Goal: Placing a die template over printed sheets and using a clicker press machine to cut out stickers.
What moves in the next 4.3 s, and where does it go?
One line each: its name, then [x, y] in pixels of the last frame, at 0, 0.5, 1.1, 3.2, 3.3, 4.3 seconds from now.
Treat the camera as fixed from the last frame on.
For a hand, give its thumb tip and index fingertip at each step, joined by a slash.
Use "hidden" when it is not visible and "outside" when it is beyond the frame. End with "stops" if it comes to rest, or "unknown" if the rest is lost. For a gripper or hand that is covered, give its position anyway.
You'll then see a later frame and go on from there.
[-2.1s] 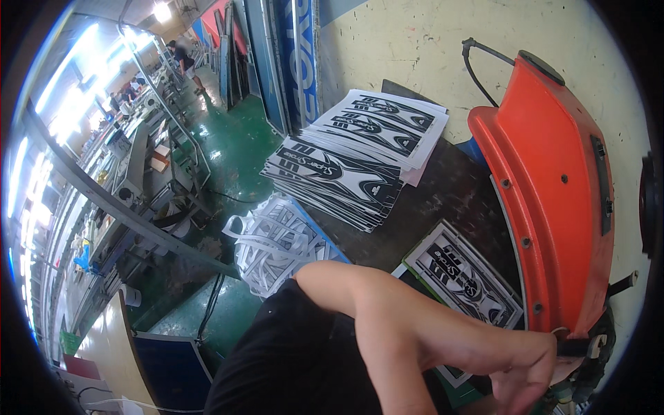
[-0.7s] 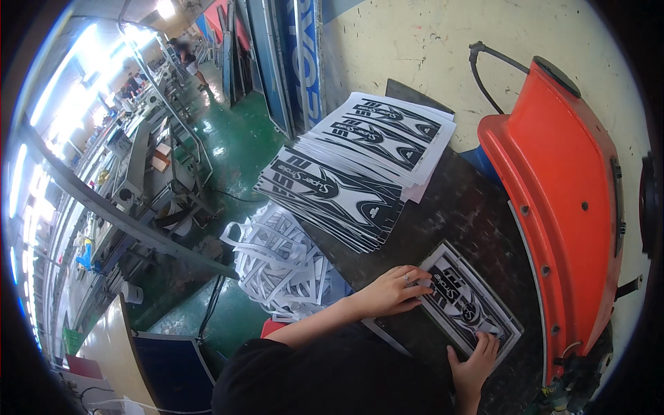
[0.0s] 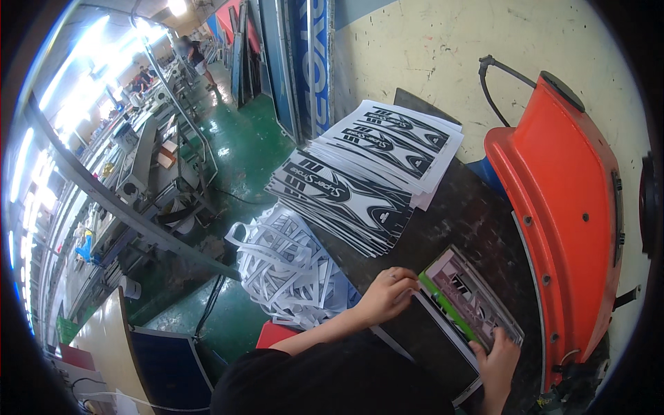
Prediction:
clear green-edged die template: [470, 301] [487, 278] [489, 284] [466, 315] stops
black-and-white SuperStroke sticker: [467, 303] [465, 319] [392, 326] hidden [584, 373] [338, 173]
white sheet border scrap: [436, 337] [427, 356] outside [240, 217] [267, 232] hidden
left hand: [407, 295]/[419, 284] [412, 309]/[426, 302] [362, 339]/[367, 332] [217, 218]/[211, 205] [257, 261]/[245, 249] [304, 156]/[263, 142]
right hand: [469, 342]/[495, 336] [515, 304]/[515, 317] [513, 307]/[515, 321] unknown

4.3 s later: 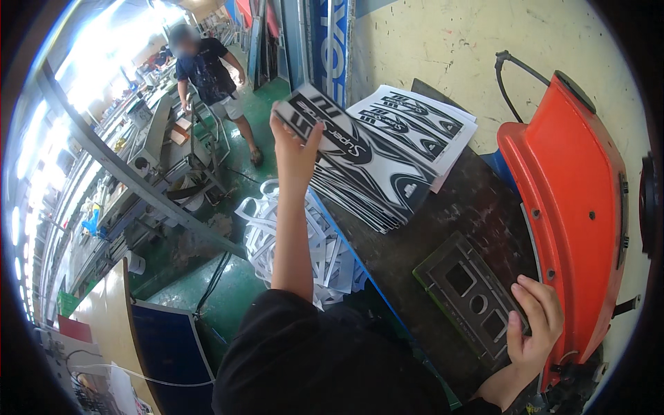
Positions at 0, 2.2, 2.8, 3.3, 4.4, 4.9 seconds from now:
clear green-edged die template: [472, 298] [472, 298] [472, 298] [473, 299] [576, 382] [578, 387]
black-and-white SuperStroke sticker: [356, 148] [364, 164] stops
white sheet with two SuperStroke prints: [407, 122] [407, 122] [407, 122] [407, 122] [424, 126] [404, 128]
left hand: [325, 129]/[285, 113] [152, 405]/[120, 408] [442, 171]/[444, 162] [423, 164]/[430, 158] [408, 135]/[413, 130] [411, 145]/[411, 141]
right hand: [511, 315]/[517, 288] [543, 344]/[564, 303] [462, 335]/[485, 326] [458, 333]/[486, 325] outside/[539, 390] outside/[541, 397]

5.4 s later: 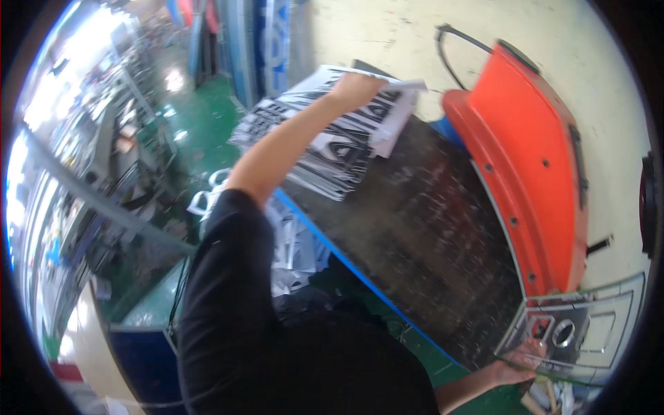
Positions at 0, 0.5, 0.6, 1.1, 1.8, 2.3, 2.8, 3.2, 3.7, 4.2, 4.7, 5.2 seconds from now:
clear green-edged die template: [571, 333] [571, 328] [568, 333] [480, 238] [449, 260] [445, 271] [440, 275] [469, 267] [433, 278] [422, 283] [457, 273] [423, 282]
white sheet with two SuperStroke prints: [358, 99] [436, 235] [437, 239] [433, 256] stops
left hand: [376, 92]/[382, 87] [412, 304]/[440, 296] [407, 277]/[433, 263] [361, 211]/[370, 185] [355, 266]/[377, 209] [356, 270]/[376, 214] [353, 270]/[373, 208] unknown
right hand: [528, 378]/[539, 344] [515, 402]/[534, 354] [509, 403]/[526, 361] [435, 302]/[468, 296] [432, 330]/[483, 297] [431, 336]/[483, 302] stops

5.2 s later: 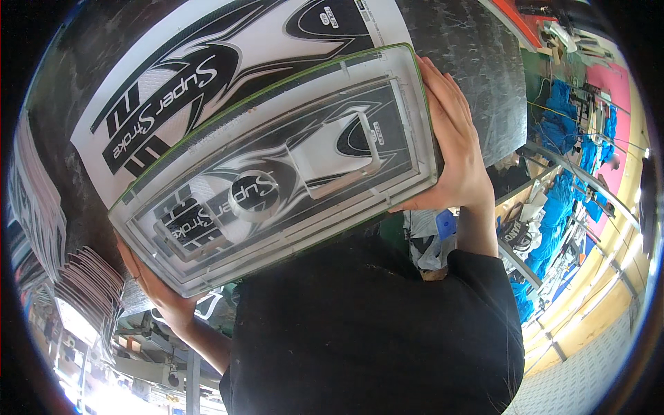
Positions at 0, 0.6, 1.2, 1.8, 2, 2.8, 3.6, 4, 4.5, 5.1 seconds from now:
clear green-edged die template: [271, 177] [273, 174] [265, 179] [241, 200] [237, 203] [235, 202] [256, 191] [260, 192] [269, 177] [248, 197]
left hand: [212, 273]/[137, 233] [214, 271]/[136, 232] [212, 270]/[134, 236] [223, 257]/[146, 224] [218, 255]/[145, 225] [233, 259]/[145, 224] [218, 260]/[139, 230] [221, 259]/[140, 227] [217, 270]/[135, 234] [224, 251]/[144, 220]
right hand: [386, 199]/[416, 74] [387, 198]/[416, 74] [385, 193]/[409, 73] [399, 189]/[419, 73] [400, 193]/[419, 74] [400, 193]/[424, 73] [384, 191]/[412, 71] [390, 195]/[421, 70] [386, 199]/[417, 72] [398, 191]/[421, 77]

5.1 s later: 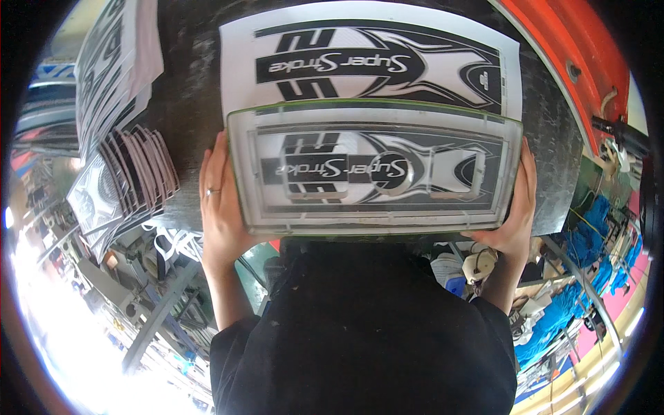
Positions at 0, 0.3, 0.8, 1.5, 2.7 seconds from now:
clear green-edged die template: [381, 169] [284, 217] outside outside hidden
orange clicker press swing head: [586, 57] [586, 57] hidden outside outside
left hand: [291, 213]/[235, 145] [279, 220]/[219, 141] [307, 201]/[238, 127] [389, 294]/[429, 298] [250, 299]/[194, 363]
right hand: [459, 225]/[510, 145] [499, 231]/[513, 132] [625, 118]/[624, 98] [599, 170]/[622, 135] [625, 149]/[639, 158]

